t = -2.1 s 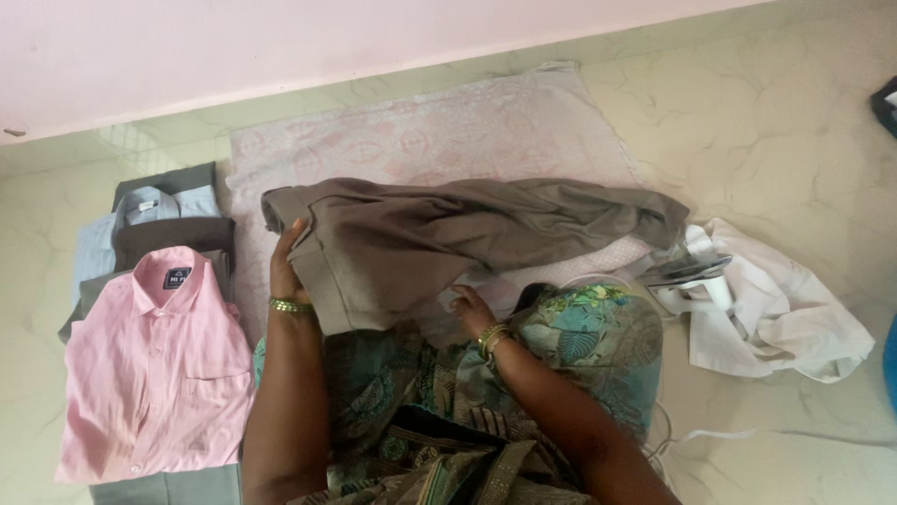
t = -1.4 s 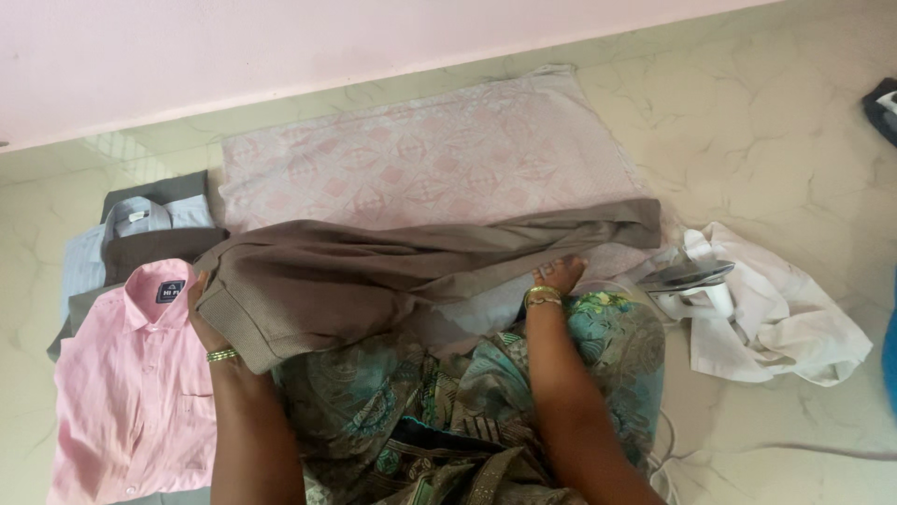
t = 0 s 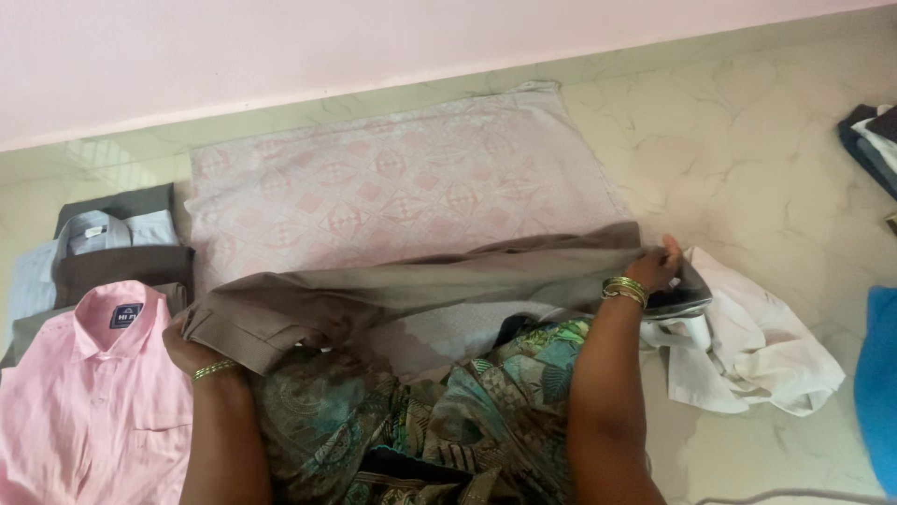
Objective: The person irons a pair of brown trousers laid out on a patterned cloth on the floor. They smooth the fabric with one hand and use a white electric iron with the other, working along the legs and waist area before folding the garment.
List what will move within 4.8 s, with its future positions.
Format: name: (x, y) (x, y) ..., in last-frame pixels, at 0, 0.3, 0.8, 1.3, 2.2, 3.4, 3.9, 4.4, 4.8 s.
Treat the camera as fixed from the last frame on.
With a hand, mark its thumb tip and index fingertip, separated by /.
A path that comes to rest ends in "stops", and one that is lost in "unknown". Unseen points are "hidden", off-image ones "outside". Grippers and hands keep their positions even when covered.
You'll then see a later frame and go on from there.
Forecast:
brown trousers: (421, 288) (415, 290) (414, 287) (373, 134) (420, 244) stops
left hand: (183, 319)/(201, 297) (192, 314)/(201, 304) (196, 307)/(209, 295) (147, 186)/(161, 160) (250, 316)/(255, 309) (245, 289)/(247, 274) (236, 281)/(235, 279) (213, 238)/(208, 238) (265, 300)/(264, 309)
right hand: (666, 247)/(678, 231) (604, 239)/(613, 228) (566, 238)/(569, 238) (634, 90)/(648, 80) (619, 270)/(624, 269) (565, 256)/(580, 237) (546, 269)/(558, 251) (546, 271)/(556, 253) (544, 279)/(552, 262)

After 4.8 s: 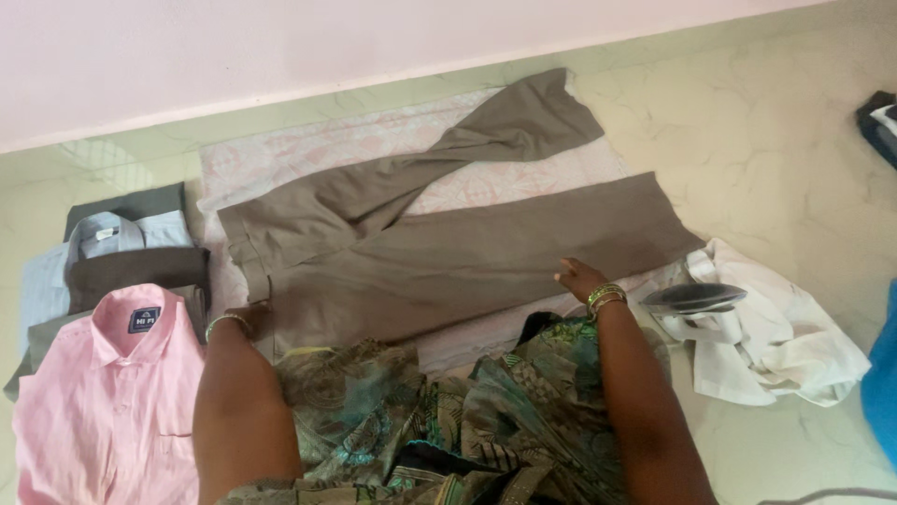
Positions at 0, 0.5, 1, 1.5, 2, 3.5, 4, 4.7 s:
white electric iron: (694, 309) (694, 309) (694, 309) (694, 294) (562, 282) (436, 291) (498, 243) (616, 239)
left hand: (272, 302)/(270, 311) (264, 339)/(265, 341) (256, 345)/(261, 343) (255, 351)/(253, 339) (314, 284)/(304, 269) (421, 349)/(420, 334) (420, 348)/(421, 335) (419, 353)/(414, 344)
right hand: (556, 278)/(563, 262) (611, 249)/(611, 233) (746, 349)/(779, 336) (695, 302)/(709, 297) (573, 274)/(578, 253) (453, 328)/(435, 293) (509, 272)/(499, 237) (603, 254)/(612, 232)

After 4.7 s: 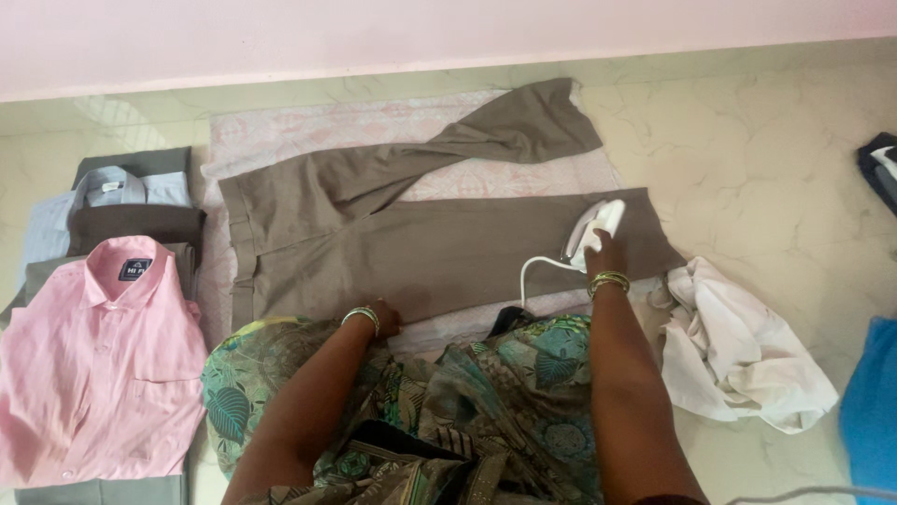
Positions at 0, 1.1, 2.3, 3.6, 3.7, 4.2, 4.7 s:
white electric iron: (596, 234) (483, 266) (600, 210) (533, 235) (501, 239) (402, 276) (370, 262)
left hand: (402, 332)/(398, 324) (395, 314)/(391, 296) (427, 300)/(402, 261) (242, 280)/(229, 290) (245, 279)/(227, 290) (264, 272)/(246, 284) (252, 268)/(246, 273)
right hand: (585, 250)/(594, 229) (505, 276)/(494, 243) (609, 231)/(619, 202) (561, 243)/(548, 220) (530, 245)/(515, 226) (432, 284)/(429, 253) (397, 277)/(396, 250)

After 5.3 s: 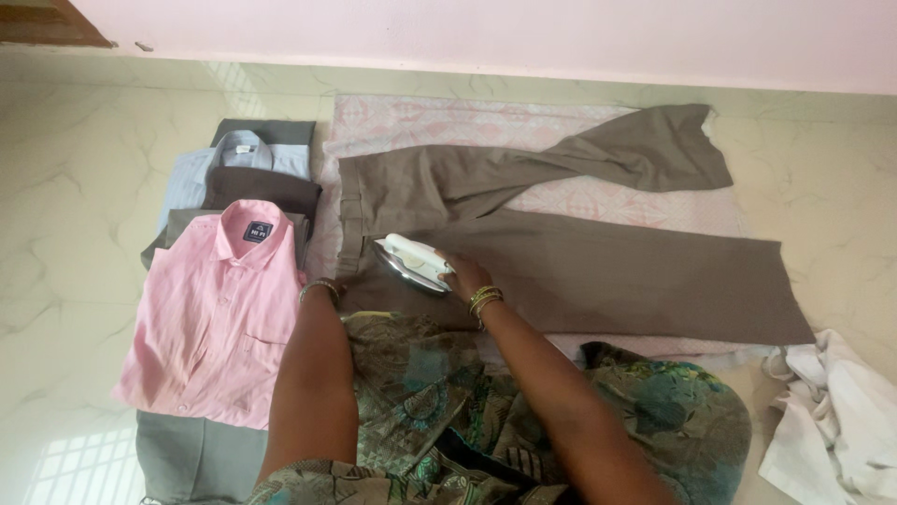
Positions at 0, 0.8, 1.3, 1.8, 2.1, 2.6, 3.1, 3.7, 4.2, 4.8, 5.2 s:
white electric iron: (415, 261) (470, 321) (591, 313) (678, 293) (654, 286) (638, 287) (582, 307) (526, 307) (559, 265) (667, 261) (735, 287)
left hand: (340, 256)/(330, 256) (341, 250)/(328, 246) (341, 249)/(328, 244) (344, 258)/(331, 249) (389, 273)/(380, 259) (439, 291)/(429, 279) (464, 311)/(461, 297) (481, 333)/(481, 318) (481, 335)/(481, 319) stops
right hand: (440, 278)/(438, 252) (505, 327)/(491, 306) (631, 325)/(624, 304) (690, 314)/(715, 303) (670, 313)/(689, 296) (661, 309)/(670, 287) (612, 326)/(614, 299) (550, 334)/(536, 296) (566, 291)/(570, 255) (667, 282)/(682, 251) (734, 305)/(752, 273)

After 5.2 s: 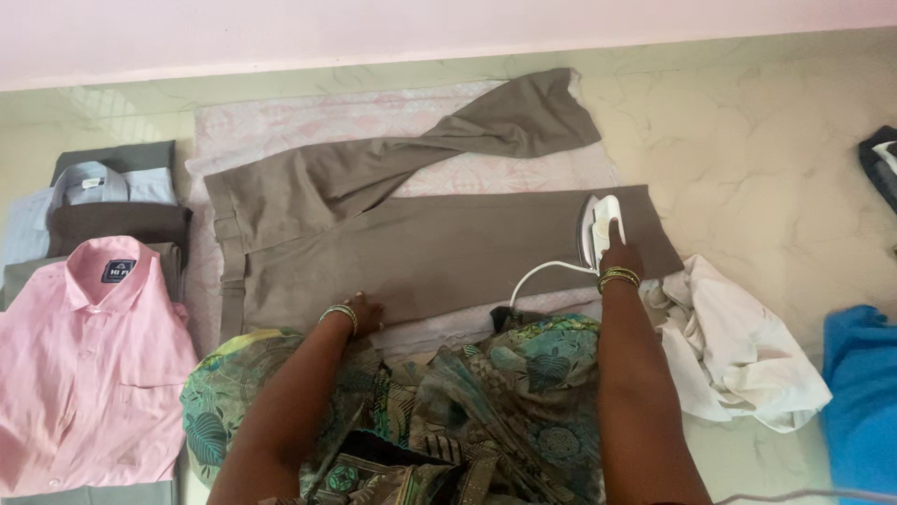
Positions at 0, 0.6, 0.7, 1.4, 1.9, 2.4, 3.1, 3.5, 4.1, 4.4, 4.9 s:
white electric iron: (603, 233) (647, 231) (651, 234) (628, 243) (579, 258) (485, 275) (428, 281) (369, 280) (320, 265) (300, 287) (339, 291)
left hand: (381, 328)/(380, 313) (374, 332)/(376, 311) (373, 332)/(375, 311) (367, 331)/(376, 315) (372, 323)/(372, 308) (362, 312)/(360, 308) (255, 282)/(243, 280) stops
right hand: (604, 249)/(614, 218) (647, 244)/(665, 214) (650, 247)/(669, 217) (649, 260)/(662, 234) (614, 257)/(606, 237) (519, 267)/(504, 252) (453, 285)/(456, 260) (397, 300)/(395, 269) (340, 283)/(340, 252) (331, 299)/(320, 271) (365, 308)/(365, 277)

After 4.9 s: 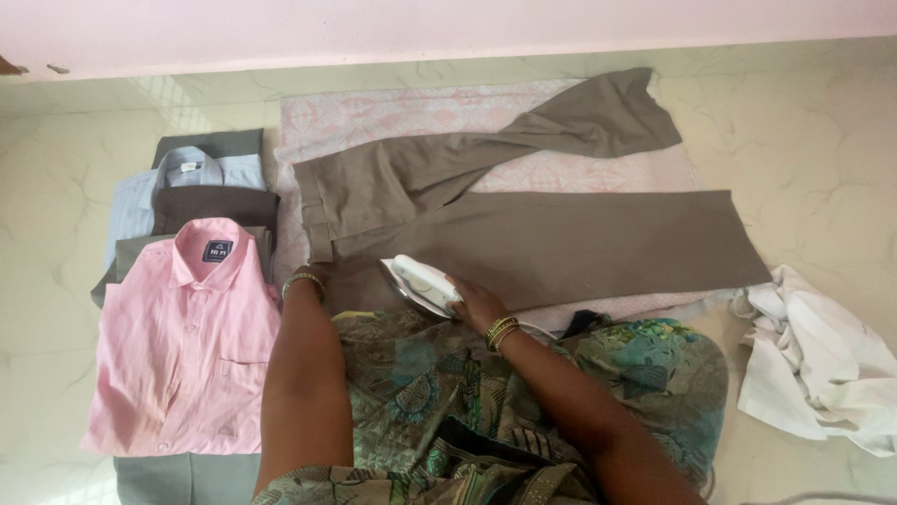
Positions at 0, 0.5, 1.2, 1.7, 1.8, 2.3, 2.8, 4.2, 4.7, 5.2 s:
white electric iron: (423, 286) (501, 255) (573, 230) (588, 237) (607, 238) (676, 226) (741, 251) (552, 290) (543, 266) (506, 277)
left hand: (335, 273)/(323, 269) (331, 274)/(317, 269) (422, 274)/(413, 250) (457, 320)/(450, 285) (454, 323)/(447, 287) (456, 341)/(452, 295) (455, 344)/(451, 297) (390, 292)/(376, 270) (345, 287)/(332, 277) (331, 276)/(321, 274)
right hand: (449, 304)/(448, 275) (516, 279)/(530, 256) (579, 252)/(603, 222) (602, 262)/(604, 222) (618, 262)/(623, 223) (674, 246)/(693, 219) (743, 269)/(764, 240) (582, 289)/(581, 266) (565, 283)/(578, 257) (538, 291)/(536, 264)

